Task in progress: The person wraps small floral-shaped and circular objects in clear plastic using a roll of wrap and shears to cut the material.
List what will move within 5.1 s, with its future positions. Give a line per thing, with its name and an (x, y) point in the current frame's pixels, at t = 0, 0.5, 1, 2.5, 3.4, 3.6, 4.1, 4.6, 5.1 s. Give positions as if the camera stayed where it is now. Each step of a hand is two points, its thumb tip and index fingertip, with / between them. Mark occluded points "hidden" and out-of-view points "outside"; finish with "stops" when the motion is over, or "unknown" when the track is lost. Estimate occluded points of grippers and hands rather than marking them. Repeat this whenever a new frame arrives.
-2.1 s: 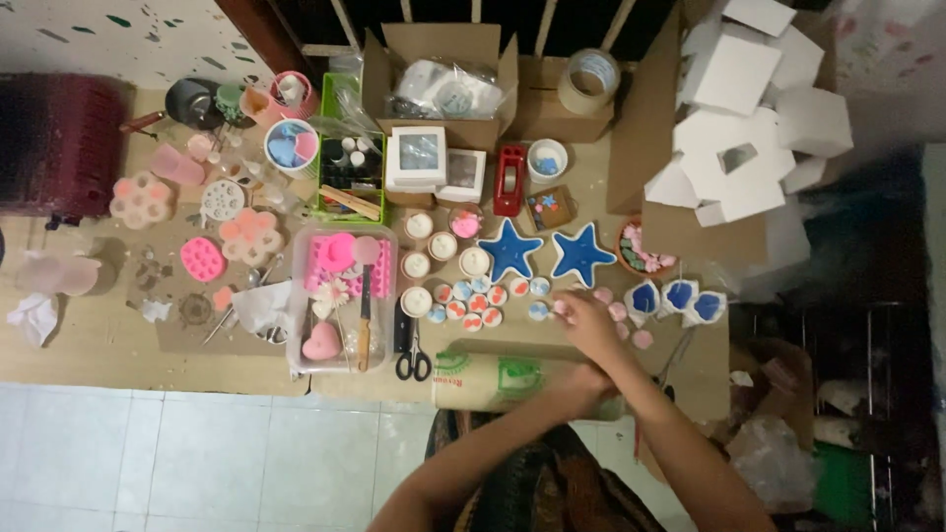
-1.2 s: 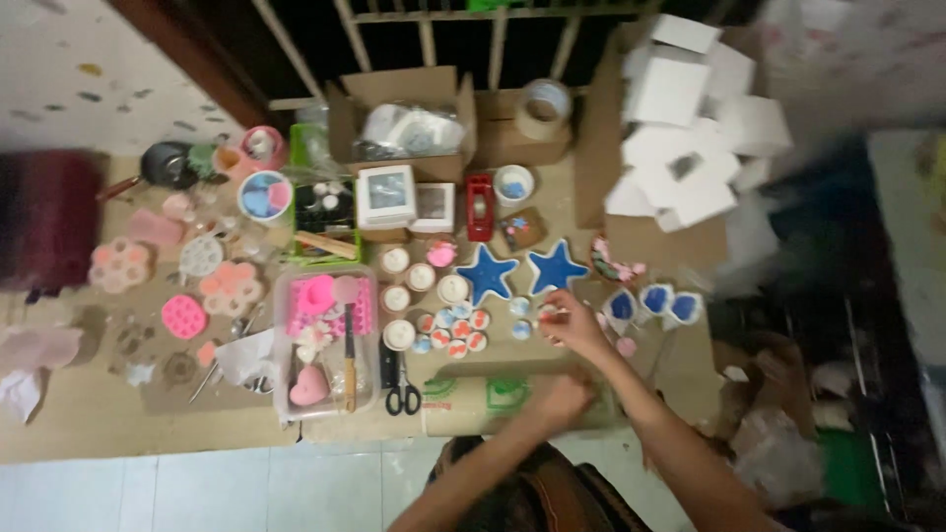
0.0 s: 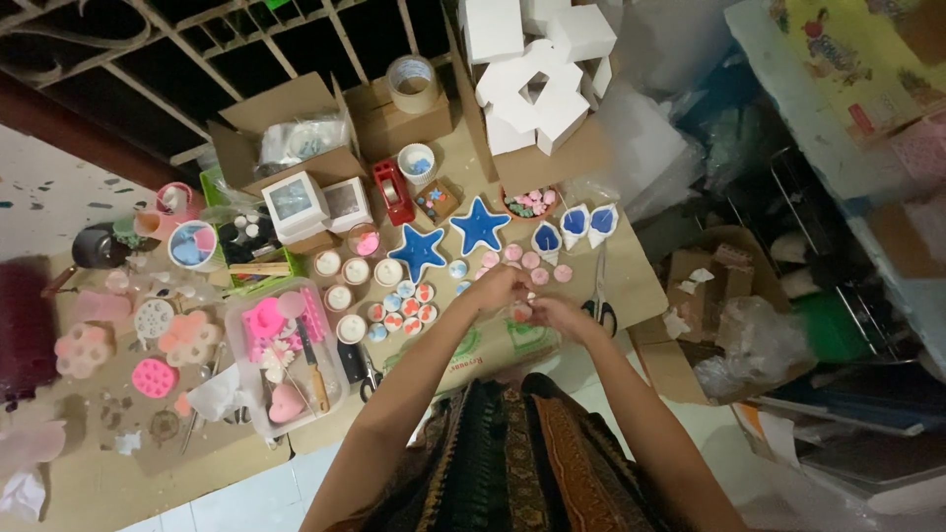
small round white candle with orange flower: (520, 312) (524, 315) (525, 315) (520, 309) (517, 296) (513, 290) (518, 286) (517, 257) (535, 253)
large black-handled shears: (599, 300) (599, 300) (599, 300) (632, 374) (565, 358) (554, 355) (536, 349) (560, 345) (612, 282)
left hand: (523, 296)/(529, 291) (526, 296)/(529, 294) (521, 305)/(525, 309) (518, 309)/(527, 296) (516, 300)/(529, 277) (513, 296)/(525, 272) (516, 289)/(528, 267) (517, 263)/(523, 236) (528, 254)/(547, 220)
right hand: (533, 301)/(523, 302) (519, 328)/(536, 299) (521, 324)/(526, 300) (628, 381)/(634, 369) (575, 381)/(593, 354) (565, 381)/(578, 358) (544, 376)/(555, 361) (564, 363)/(574, 348) (595, 296)/(606, 296)

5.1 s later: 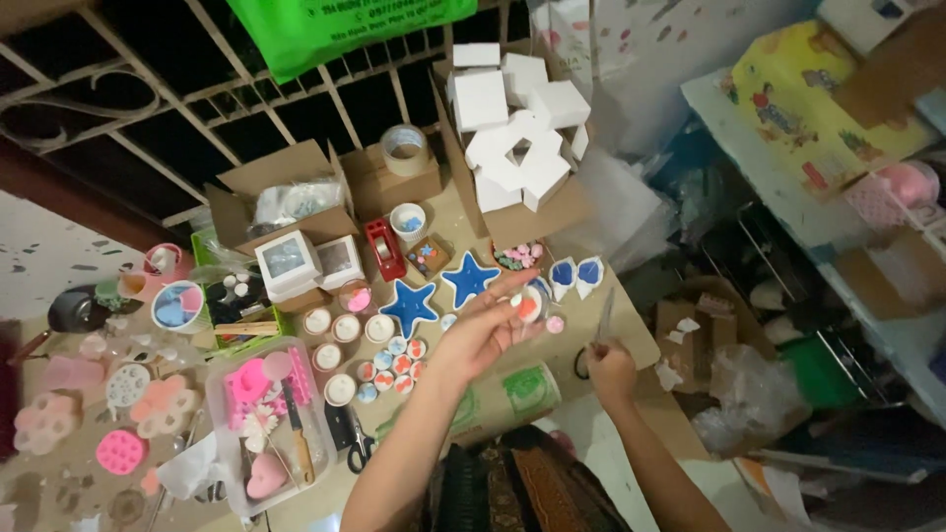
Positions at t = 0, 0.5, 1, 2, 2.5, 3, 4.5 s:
small round white candle with orange flower: (526, 304) (503, 339) (466, 381) (418, 440) (427, 437) (425, 449) (451, 435)
large black-handled shears: (600, 332) (435, 433) stops
left hand: (520, 306)/(535, 274) (491, 343)/(505, 297) (447, 381)/(474, 348) (413, 456)/(441, 405) (422, 461)/(431, 411) (426, 481)/(437, 433) (443, 460)/(460, 373)
right hand: (585, 347)/(595, 346) (521, 357)/(526, 354) (501, 386)/(510, 385) (481, 422)/(490, 404) (459, 431)/(462, 430) (493, 400)/(484, 400) (481, 434)/(481, 412)

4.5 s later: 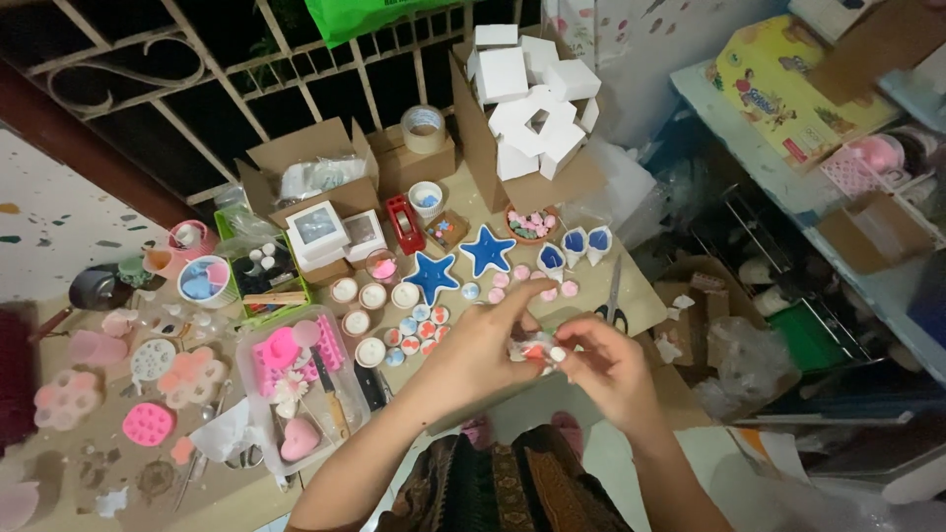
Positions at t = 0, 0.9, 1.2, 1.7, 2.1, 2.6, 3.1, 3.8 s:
small round white candle with orange flower: (537, 353) (539, 344) (535, 346) (535, 359) (519, 335) (528, 338) (539, 353) (514, 353)
left hand: (539, 368)/(553, 287) (536, 371)/(517, 279) (529, 366)/(521, 286) (535, 365)/(549, 319) (521, 358)/(527, 314) (528, 363)/(532, 317) (529, 371)/(534, 335) (517, 365)/(514, 333)
right hand: (559, 357)/(556, 339) (562, 320)/(562, 314) (560, 307)/(556, 313) (543, 336)/(528, 340) (561, 336)/(558, 312) (547, 339)/(550, 326) (557, 366)/(549, 346) (550, 360)/(546, 335)

